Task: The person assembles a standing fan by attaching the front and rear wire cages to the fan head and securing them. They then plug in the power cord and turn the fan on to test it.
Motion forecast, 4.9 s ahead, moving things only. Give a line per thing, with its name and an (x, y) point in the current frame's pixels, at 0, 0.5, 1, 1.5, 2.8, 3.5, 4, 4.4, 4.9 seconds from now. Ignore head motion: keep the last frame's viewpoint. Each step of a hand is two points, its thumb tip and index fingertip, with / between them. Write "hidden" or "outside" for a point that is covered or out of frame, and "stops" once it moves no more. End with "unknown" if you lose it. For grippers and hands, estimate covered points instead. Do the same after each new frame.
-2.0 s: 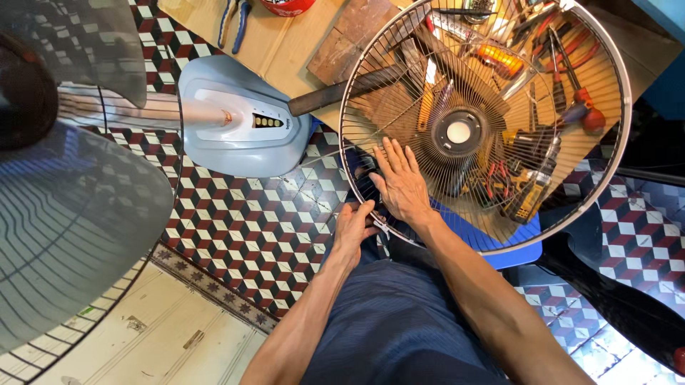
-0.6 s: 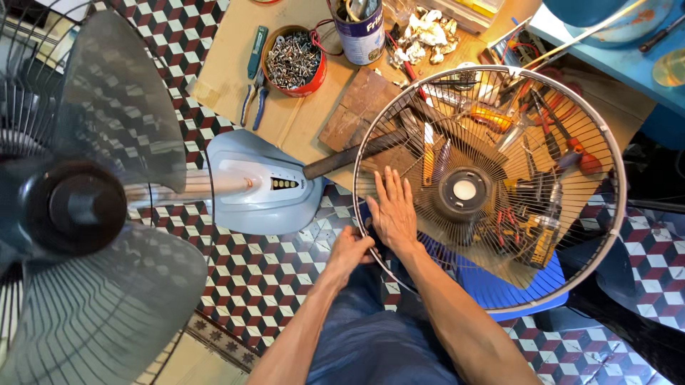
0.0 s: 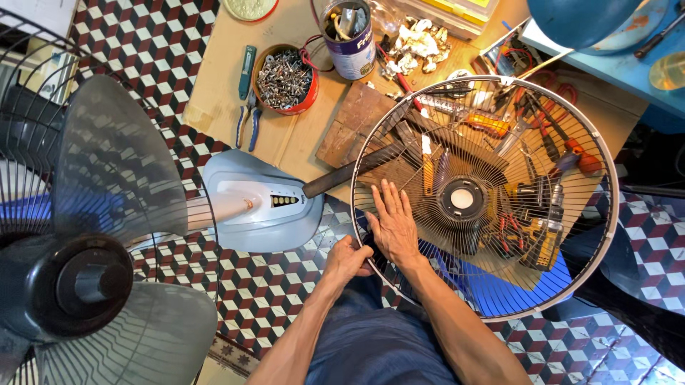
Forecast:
round wire front fan cage with white rim: (478, 198) (481, 200) (484, 196) (485, 179) (450, 190) (456, 175) (442, 182) (441, 193) (436, 214)
left hand: (369, 251)/(362, 249) (360, 192)/(354, 179) (368, 198)/(356, 198) (358, 197)/(344, 189) (357, 255)/(359, 257) (379, 259)/(371, 255) (342, 236)/(321, 230) (329, 242)/(333, 232) (342, 270)/(326, 249)
right hand: (368, 215)/(375, 186) (375, 169)/(395, 145) (374, 175)/(389, 150) (553, 212)/(566, 202) (387, 245)/(391, 224) (370, 228)/(373, 199) (544, 227)/(567, 213) (548, 227)/(539, 223) (555, 324)/(548, 295)

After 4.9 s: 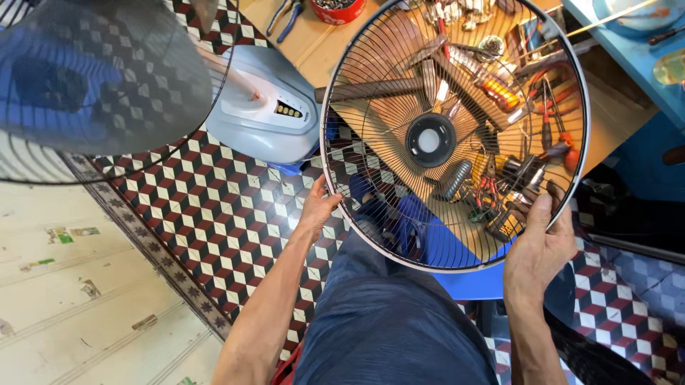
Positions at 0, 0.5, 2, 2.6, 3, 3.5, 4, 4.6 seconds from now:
round wire front fan cage with white rim: (449, 133) (386, 75) (482, 81) (327, 126) (240, 106) (147, 55) outside (77, 3)
left hand: (338, 195)/(327, 175) (330, 165)/(334, 158) (271, 125)/(293, 129) (187, 251)/(180, 238) (115, 253)/(111, 249) (25, 252)/(18, 243) outside outside
right hand: (541, 197)/(539, 181) (479, 186)/(516, 113) (493, 21)/(471, 28) outside outside outside outside outside

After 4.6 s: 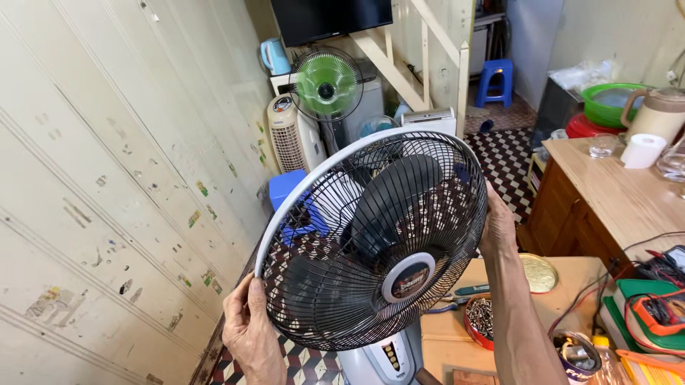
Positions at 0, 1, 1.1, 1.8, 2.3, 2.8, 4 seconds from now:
round wire front fan cage with white rim: (375, 241) (376, 235) (376, 234) (376, 228) (375, 230) (379, 231) (380, 223)
left hand: (255, 283)/(255, 274) (256, 285)/(252, 275) (256, 286)/(253, 275) (252, 287)/(250, 276) (252, 287)/(251, 277) (259, 288)/(260, 280) (251, 301)/(266, 292)
right hand: (486, 182)/(473, 177) (485, 181)/(472, 180) (485, 182)/(472, 179) (487, 179)/(473, 178) (484, 181)/(472, 181) (485, 182)/(474, 180) (484, 182)/(458, 181)

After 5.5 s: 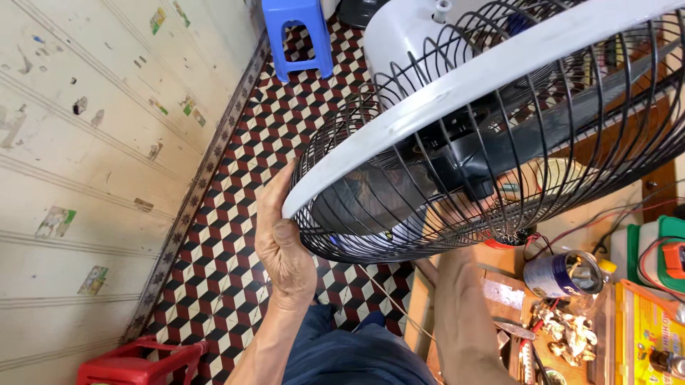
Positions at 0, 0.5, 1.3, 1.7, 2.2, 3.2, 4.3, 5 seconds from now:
round wire front fan cage with white rim: (492, 134) (480, 150) (457, 169) (452, 178) (496, 200) (457, 266) (413, 202) (405, 281)
left hand: (280, 223)/(291, 169) (269, 201)/(283, 142) (255, 197)/(292, 138) (273, 216)/(286, 186) (332, 223)/(338, 210) (370, 195)/(367, 205) (386, 189)/(384, 204) (372, 242)/(362, 241)
right hand: (480, 180)/(460, 164) (417, 199)/(405, 183) (399, 202)/(391, 184) (399, 206)/(391, 187) (406, 222)/(398, 202) (397, 259)/(418, 242) (356, 94)/(371, 80) (348, 145)/(372, 167)

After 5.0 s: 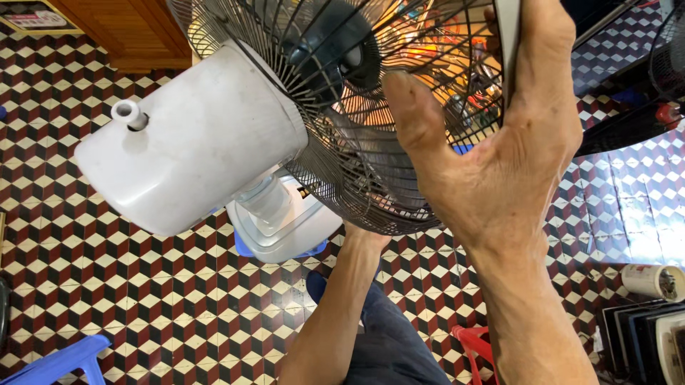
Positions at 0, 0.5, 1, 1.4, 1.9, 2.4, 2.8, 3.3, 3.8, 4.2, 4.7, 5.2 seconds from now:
round wire front fan cage with white rim: (449, 86) (460, 81) (466, 71) (459, 50) (477, 89) (507, 89) (486, 99) (339, 76) (323, 103) (276, 107) (322, 86) (322, 86)
left hand: (361, 182)/(368, 190) (367, 177)/(382, 177) (298, 156)/(332, 151) (390, 138)/(402, 108) (382, 138)/(394, 116) (383, 148)/(397, 140) (329, 167)/(348, 157) (329, 229)/(345, 213) (276, 266)/(284, 254) (332, 276)/(337, 274) (378, 205)/(362, 198) (357, 211)/(345, 206)
right hand: (416, 113)/(500, 18) (402, 117)/(520, 19) (442, 123)/outside (465, 131)/outside (512, 161)/outside (515, 165)/(610, 26) (571, 169)/(578, 47) (433, 181)/(408, 186) (517, 64)/(443, 52) (431, 50)/(381, 58) (400, 156)/(385, 144) (426, 193)/(416, 190)

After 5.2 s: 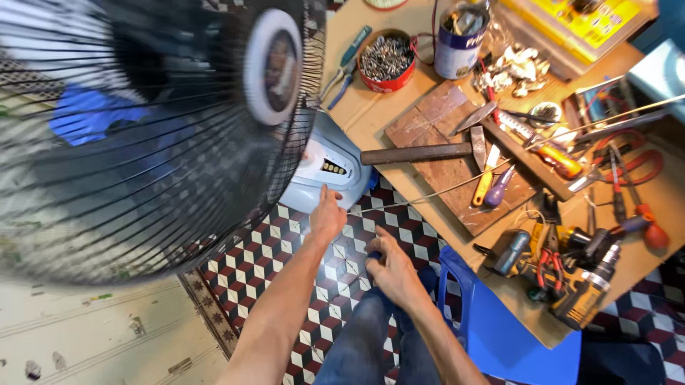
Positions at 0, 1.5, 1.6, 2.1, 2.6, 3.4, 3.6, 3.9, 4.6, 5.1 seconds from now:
left hand: (340, 209)/(337, 196) (312, 260)/(306, 239) (301, 265)/(296, 245) (285, 258)/(287, 244) (294, 279)/(275, 224) (301, 271)/(281, 218) (299, 269)/(282, 217) (302, 251)/(291, 206) (294, 238)/(309, 200) (295, 234)/(309, 203)
right hand: (370, 265)/(370, 253) (386, 258)/(390, 232) (381, 254)/(386, 227) (333, 232)/(334, 206) (324, 182)/(342, 121) (309, 185)/(330, 126) unknown

